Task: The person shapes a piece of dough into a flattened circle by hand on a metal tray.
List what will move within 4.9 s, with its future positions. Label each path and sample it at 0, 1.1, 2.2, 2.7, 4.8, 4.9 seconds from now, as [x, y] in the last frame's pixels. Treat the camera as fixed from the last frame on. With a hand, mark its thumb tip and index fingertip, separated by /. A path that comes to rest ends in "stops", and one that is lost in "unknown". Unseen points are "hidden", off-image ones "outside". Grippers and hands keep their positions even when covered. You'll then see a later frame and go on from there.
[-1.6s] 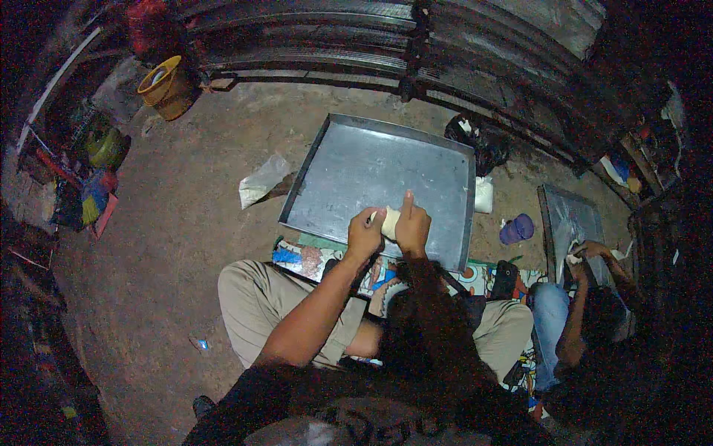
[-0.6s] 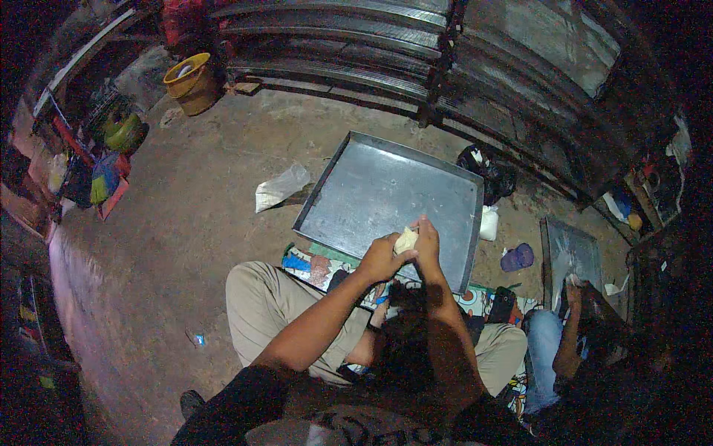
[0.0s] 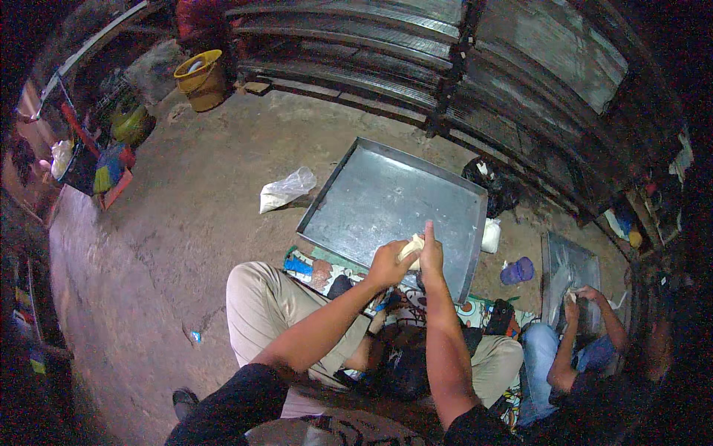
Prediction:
piece of pale dough: [412, 249] [410, 246] hidden [413, 252] [408, 229] [409, 229]
left hand: [417, 253]/[412, 248] [405, 241]/[399, 240] [404, 271]/[402, 262] [410, 260]/[404, 258] [410, 230]/[414, 221] [409, 230]/[414, 222]
right hand: [430, 223]/[412, 239] [434, 230]/[419, 238] [413, 244]/[419, 249] [408, 258]/[427, 254] [412, 227]/[409, 224] [411, 227]/[407, 225]

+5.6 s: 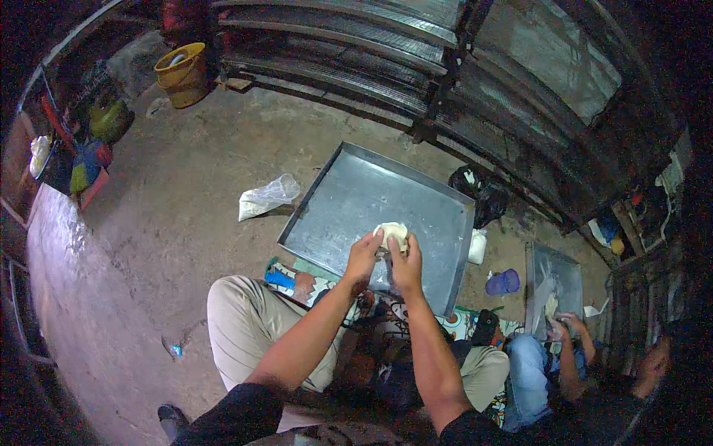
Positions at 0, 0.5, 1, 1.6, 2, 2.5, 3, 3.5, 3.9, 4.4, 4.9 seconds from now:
piece of pale dough: [391, 234] [399, 241] [398, 249] [384, 251] [389, 253] [388, 248] [369, 241] [381, 246] [387, 245] [390, 253] [368, 254]
left hand: [380, 230]/[389, 235] [385, 236]/[393, 241] [402, 256]/[398, 234] [395, 264]/[381, 258] [397, 266]/[386, 258] [387, 237]/[385, 256] [370, 232]/[384, 246] [372, 231]/[390, 231] [374, 231]/[395, 237] [380, 232]/[398, 234] [354, 222]/[361, 239]
right hand: [391, 237]/[394, 234] [412, 231]/[400, 233] [417, 234]/[401, 254] [391, 250]/[396, 228] [388, 259]/[390, 247] [399, 238]/[403, 237] [377, 255]/[381, 245] [395, 237]/[372, 257] [384, 246]/[378, 265] [395, 247]/[381, 259] [360, 265]/[371, 272]

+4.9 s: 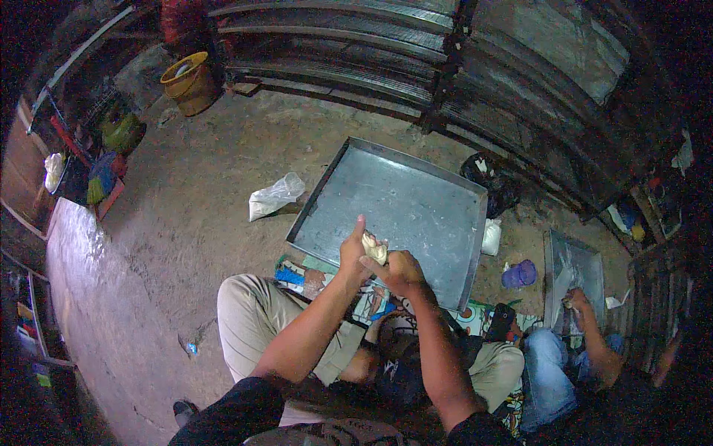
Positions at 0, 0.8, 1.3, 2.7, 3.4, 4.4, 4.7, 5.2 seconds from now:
piece of pale dough: [374, 249] [400, 241] [376, 238] [396, 259] [393, 242] [404, 256] [415, 258] [398, 250]
left hand: [358, 217]/[366, 234] [396, 235]/[404, 221] [364, 223]/[374, 223] [394, 239]/[397, 235] [377, 229]/[409, 240] [416, 272]/[400, 233] [427, 275]/[418, 231] [412, 267]/[403, 230]
right hand: [365, 260]/[378, 267] [401, 238]/[402, 231] [400, 233]/[391, 231] [405, 231]/[388, 228] [392, 236]/[402, 221] [414, 232]/[398, 243] [429, 221]/[414, 240] [412, 233]/[392, 241]

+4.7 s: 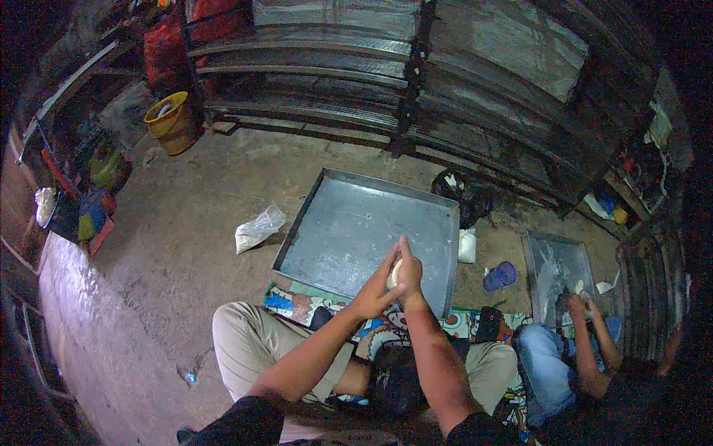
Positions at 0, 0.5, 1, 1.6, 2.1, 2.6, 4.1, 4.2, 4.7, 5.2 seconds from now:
piece of pale dough: [394, 274] [378, 268] [351, 263] [368, 262] [356, 260] [358, 269] [364, 274] [362, 275] [360, 269] [369, 275]
left hand: [406, 288]/[394, 248] [392, 283]/[380, 249] [352, 249]/[361, 256] [364, 253]/[370, 246] [347, 248]/[365, 251] [345, 248]/[368, 255] [355, 247]/[377, 260] [356, 246]/[371, 262] [350, 243]/[367, 255] [358, 251]/[373, 250]
right hand: [405, 238]/[393, 258] [390, 251]/[372, 261] [364, 261]/[362, 257] [376, 253]/[368, 265] [359, 270]/[364, 264] [357, 275]/[358, 257] [372, 266]/[373, 260] [364, 269]/[374, 245] [363, 269]/[352, 265] [360, 272]/[360, 270]

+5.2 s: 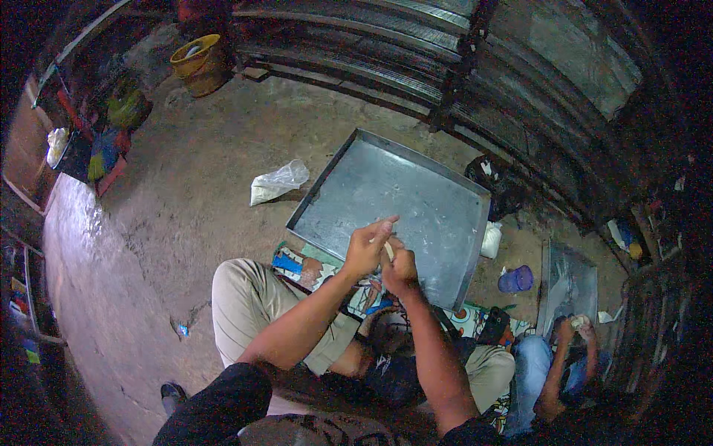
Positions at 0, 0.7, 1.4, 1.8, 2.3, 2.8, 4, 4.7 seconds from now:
piece of pale dough: [389, 251] [370, 250] [367, 248] [369, 251] [386, 254] [395, 257] [377, 264] [385, 261]
left hand: [383, 224]/[398, 225] [359, 207]/[384, 215] [358, 209]/[371, 231] [353, 203]/[376, 226] [402, 268]/[408, 231] [392, 239]/[374, 205] [368, 224]/[378, 246] [375, 233]/[390, 226]
right hand: [379, 246]/[379, 243] [373, 246]/[366, 242] [367, 252]/[370, 247] [366, 255]/[373, 247] [382, 247]/[381, 253] [414, 231]/[388, 232] [403, 243]/[407, 233] [409, 250]/[398, 236]

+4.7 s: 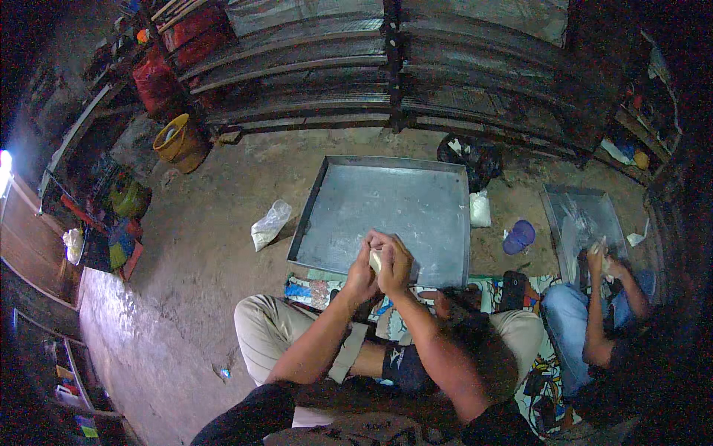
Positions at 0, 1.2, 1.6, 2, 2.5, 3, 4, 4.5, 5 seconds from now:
piece of pale dough: [375, 261] [368, 244] [386, 248] [402, 246] [377, 249] [386, 248] [393, 245] [388, 253] [391, 261]
left hand: [361, 239]/[375, 229] [376, 242]/[372, 250] [388, 246]/[391, 254] [391, 251]/[388, 242] [376, 244]/[377, 249] [378, 241]/[390, 246] [392, 248]/[395, 254] [396, 262]/[387, 273] [402, 268]/[395, 234]
right hand: [387, 243]/[377, 234] [380, 236]/[381, 235] [406, 223]/[394, 239] [419, 210]/[415, 236] [386, 224]/[389, 221] [395, 224]/[384, 232] [418, 215]/[392, 229] [401, 216]/[398, 237] [391, 251]/[389, 253]

